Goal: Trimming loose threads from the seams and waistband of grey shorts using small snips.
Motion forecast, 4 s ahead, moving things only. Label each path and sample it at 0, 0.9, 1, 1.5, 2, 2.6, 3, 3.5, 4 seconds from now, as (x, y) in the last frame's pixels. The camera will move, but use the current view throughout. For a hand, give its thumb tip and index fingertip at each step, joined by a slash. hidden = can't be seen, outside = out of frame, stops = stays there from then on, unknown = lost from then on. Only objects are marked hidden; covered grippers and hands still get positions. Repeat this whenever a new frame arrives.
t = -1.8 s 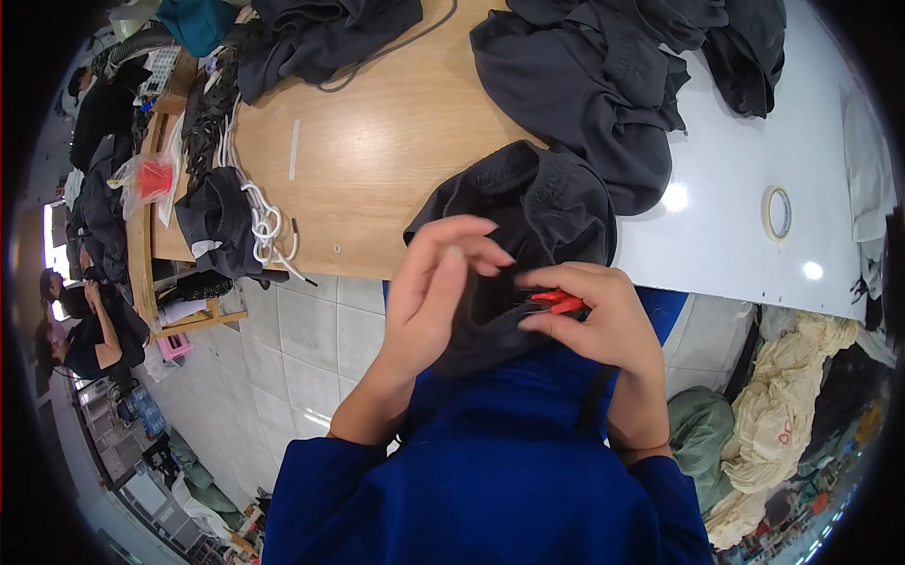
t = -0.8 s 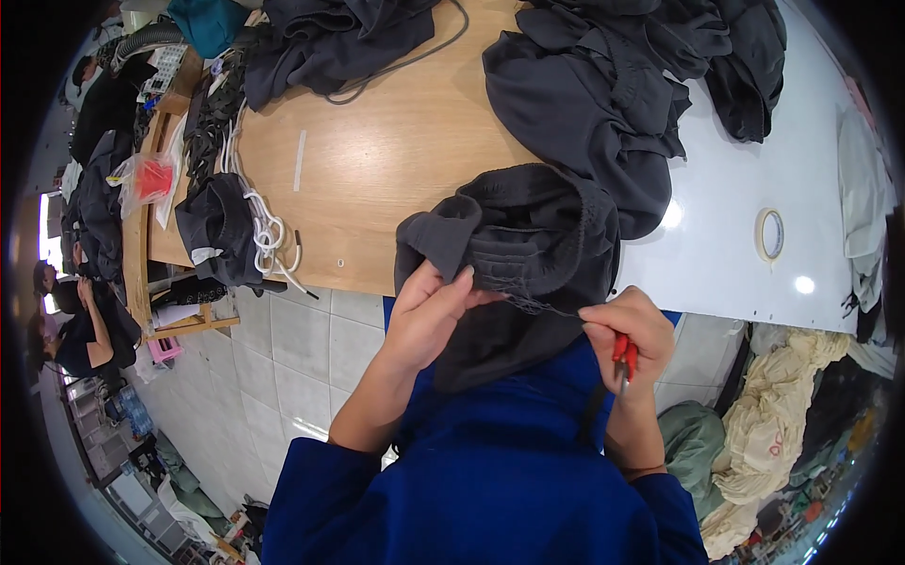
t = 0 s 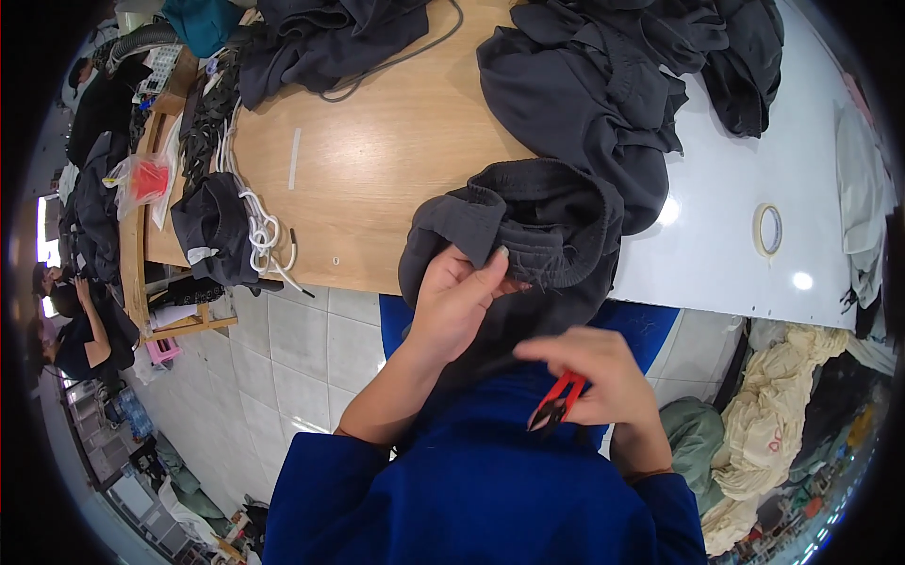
red thread snips: (557, 401) (594, 293) (594, 292) (593, 293) (587, 290) (586, 296) (583, 297) (563, 350) (578, 367)
left hand: (491, 253)/(512, 239) (515, 275)/(533, 268) (517, 277)/(535, 270) (517, 274)/(536, 270) (517, 278)/(532, 270) (523, 281)/(535, 271) (520, 281)/(533, 271) (521, 277)/(542, 269) (499, 258)/(524, 243)
right hand: (533, 412)/(529, 352) (573, 305)/(581, 267) (575, 305)/(583, 267) (574, 306)/(585, 268) (576, 303)/(586, 267) (570, 306)/(581, 270) (570, 306)/(579, 273) (553, 309)/(563, 273) (543, 398)/(569, 326)

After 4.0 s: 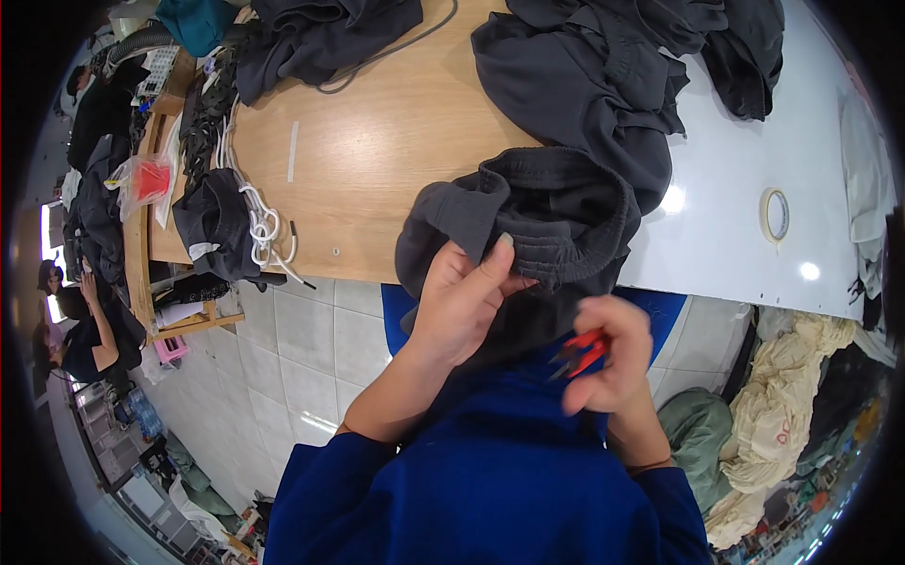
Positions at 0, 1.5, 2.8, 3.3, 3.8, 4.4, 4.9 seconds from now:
red thread snips: (581, 355) (610, 285) (610, 284) (603, 295) (611, 288) (617, 287) (604, 287)
left hand: (497, 242)/(523, 226) (504, 258)/(529, 241) (526, 271)/(534, 256) (525, 275)/(533, 257) (525, 275)/(533, 259) (526, 276)/(535, 263) (527, 277)/(537, 268)
right hand: (545, 386)/(570, 312) (585, 304)/(607, 268) (591, 299)/(613, 266) (584, 310)/(605, 276) (591, 304)/(614, 271) (599, 302)/(621, 268) (589, 302)/(606, 271)

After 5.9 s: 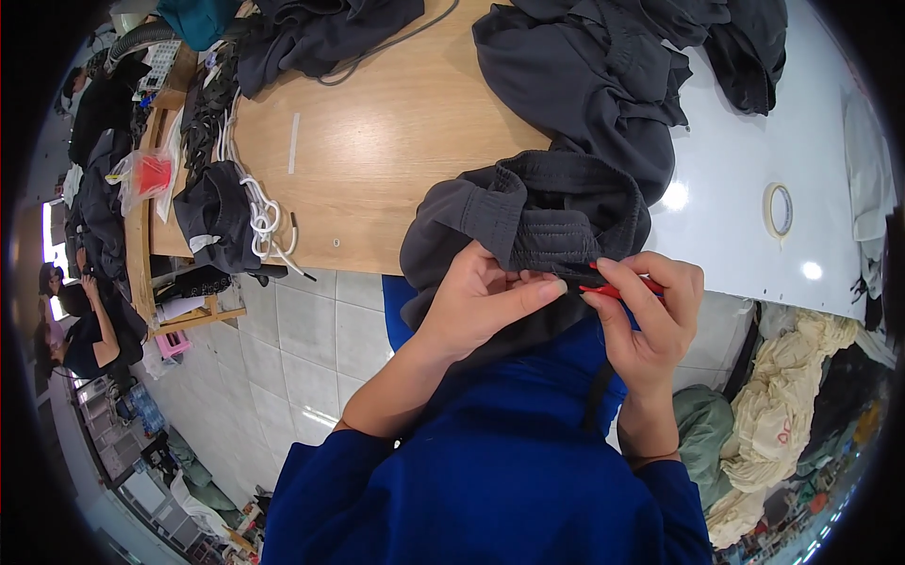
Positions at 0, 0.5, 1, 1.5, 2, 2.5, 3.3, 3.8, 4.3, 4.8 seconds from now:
left hand: (552, 291)/(552, 243) (566, 291)/(561, 236) (563, 300)/(563, 248) (534, 268)/(549, 254) (532, 261)/(556, 270) (533, 271)/(557, 275) (521, 259)/(542, 244) (530, 268)/(544, 257) (535, 271)/(549, 254) (532, 274)/(539, 261)

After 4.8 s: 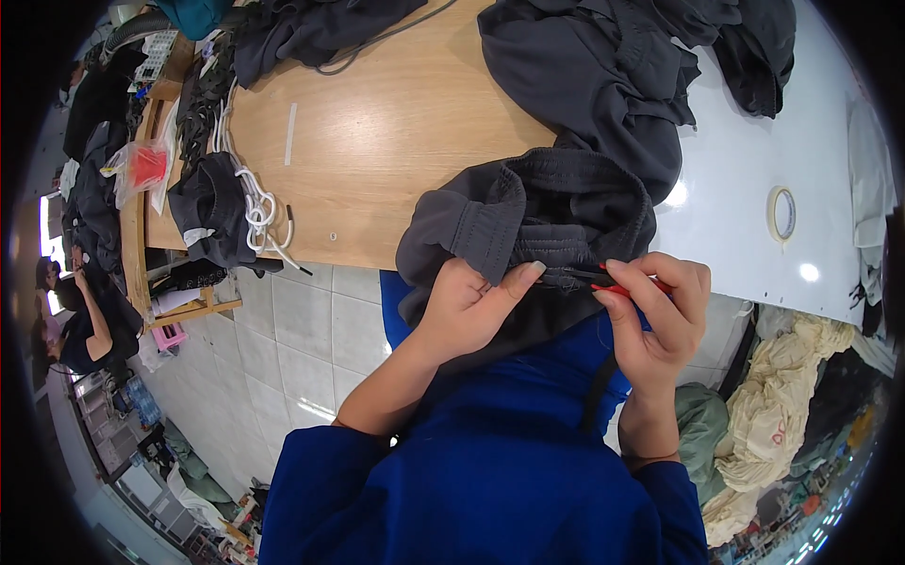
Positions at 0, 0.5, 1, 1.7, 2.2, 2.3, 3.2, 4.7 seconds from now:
red thread snips: (609, 281) (607, 284) (604, 286) (604, 289) (631, 301) (601, 326) (650, 291) (606, 286)
left hand: (536, 273)/(543, 260) (535, 272)/(540, 262) (536, 274)/(544, 262) (536, 277)/(545, 266) (537, 265)/(552, 245) (541, 257)/(555, 238) (523, 249)/(524, 202) (528, 277)/(524, 213)
right hand: (600, 294)/(613, 268) (597, 299)/(612, 272) (593, 302)/(607, 273) (595, 305)/(610, 277) (577, 311)/(643, 239) (555, 290)/(606, 231) (628, 316)/(654, 231) (586, 306)/(607, 263)

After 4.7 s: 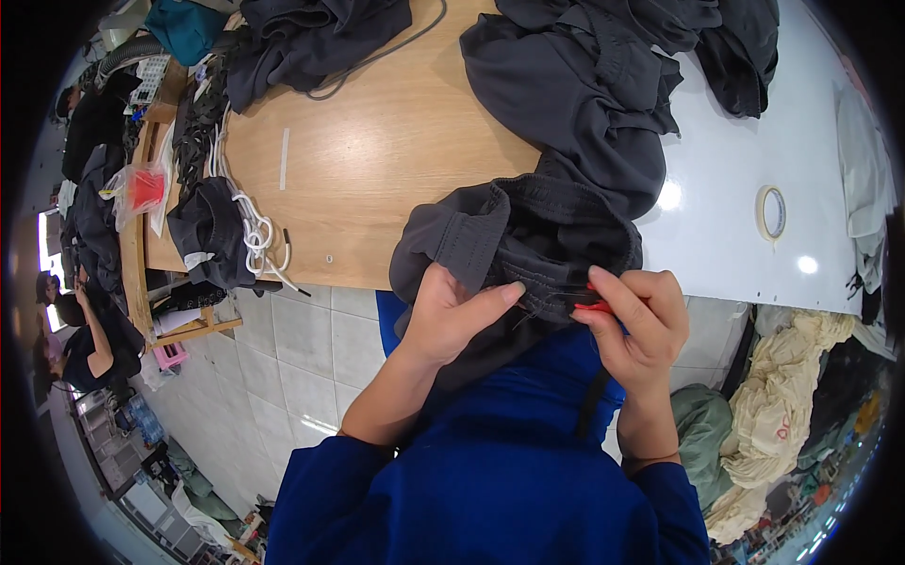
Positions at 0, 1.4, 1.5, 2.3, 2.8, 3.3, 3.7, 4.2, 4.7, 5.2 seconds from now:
dark grey shorts: (518, 271) (518, 266) (518, 266) (519, 267) (518, 267) (517, 268) (523, 268) (507, 270) (494, 269) (503, 287)
red thread snips: (591, 299) (594, 302) (593, 301) (597, 308) (594, 308) (593, 306) (542, 355) (620, 302) (582, 261) (577, 260)
left hand: (515, 294)/(509, 232) (520, 279)/(527, 245) (520, 281)/(527, 246) (524, 284)/(527, 247) (527, 287)/(531, 251) (526, 290)/(528, 251) (510, 274)/(517, 237) (456, 271)/(468, 238) (458, 356)/(469, 334) (536, 217)/(528, 228)
right hand: (574, 319)/(591, 277) (587, 317)/(607, 280) (587, 316)/(606, 281) (588, 323)/(606, 289) (586, 323)/(603, 287) (584, 322)/(604, 286) (536, 334)/(543, 300) (590, 295)/(584, 259) (565, 261)/(575, 229) (568, 264)/(568, 227)

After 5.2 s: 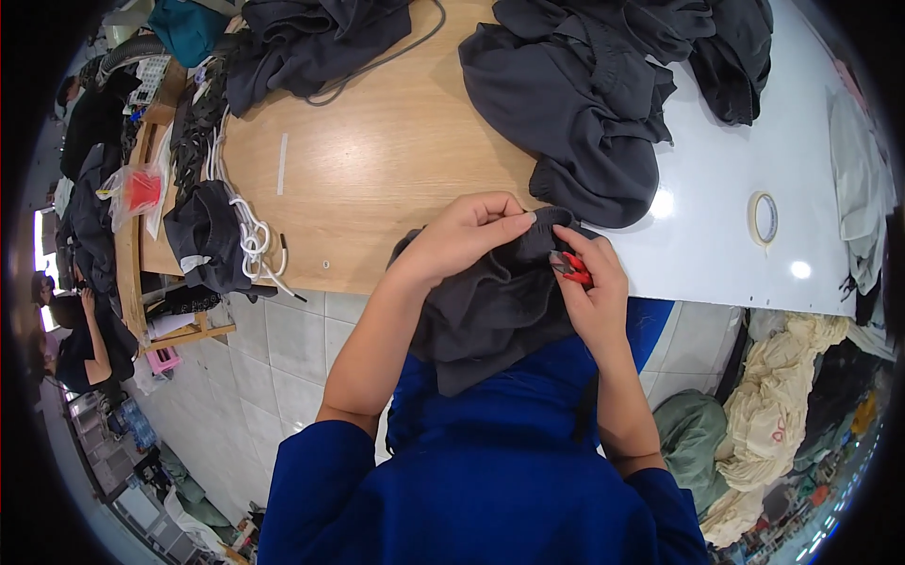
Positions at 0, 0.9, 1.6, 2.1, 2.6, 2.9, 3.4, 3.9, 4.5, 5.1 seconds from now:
dark grey shorts: (498, 294) (506, 301) (509, 311) (509, 318) (510, 317) (510, 315) (507, 314) (512, 302) stops
red thread snips: (571, 267) (591, 356) (592, 308) (576, 313) (579, 312) (574, 319) (588, 354) (626, 320) (604, 307) (591, 302)
left hand: (530, 224)/(522, 236) (523, 247)/(529, 257) (531, 259)/(538, 248) (535, 271)/(534, 244) (532, 269)/(531, 240) (532, 263)/(530, 230) (535, 262)/(534, 225) (527, 245)/(527, 213) (524, 254)/(525, 221) (526, 256)/(526, 222)
right hand: (562, 271)/(562, 234) (544, 382)/(569, 289) (572, 331)/(599, 280) (570, 326)/(582, 295) (572, 328)/(586, 299) (572, 334)/(586, 302) (561, 312)/(564, 297) (576, 313)/(602, 267) (586, 315)/(605, 273) (564, 313)/(579, 279)

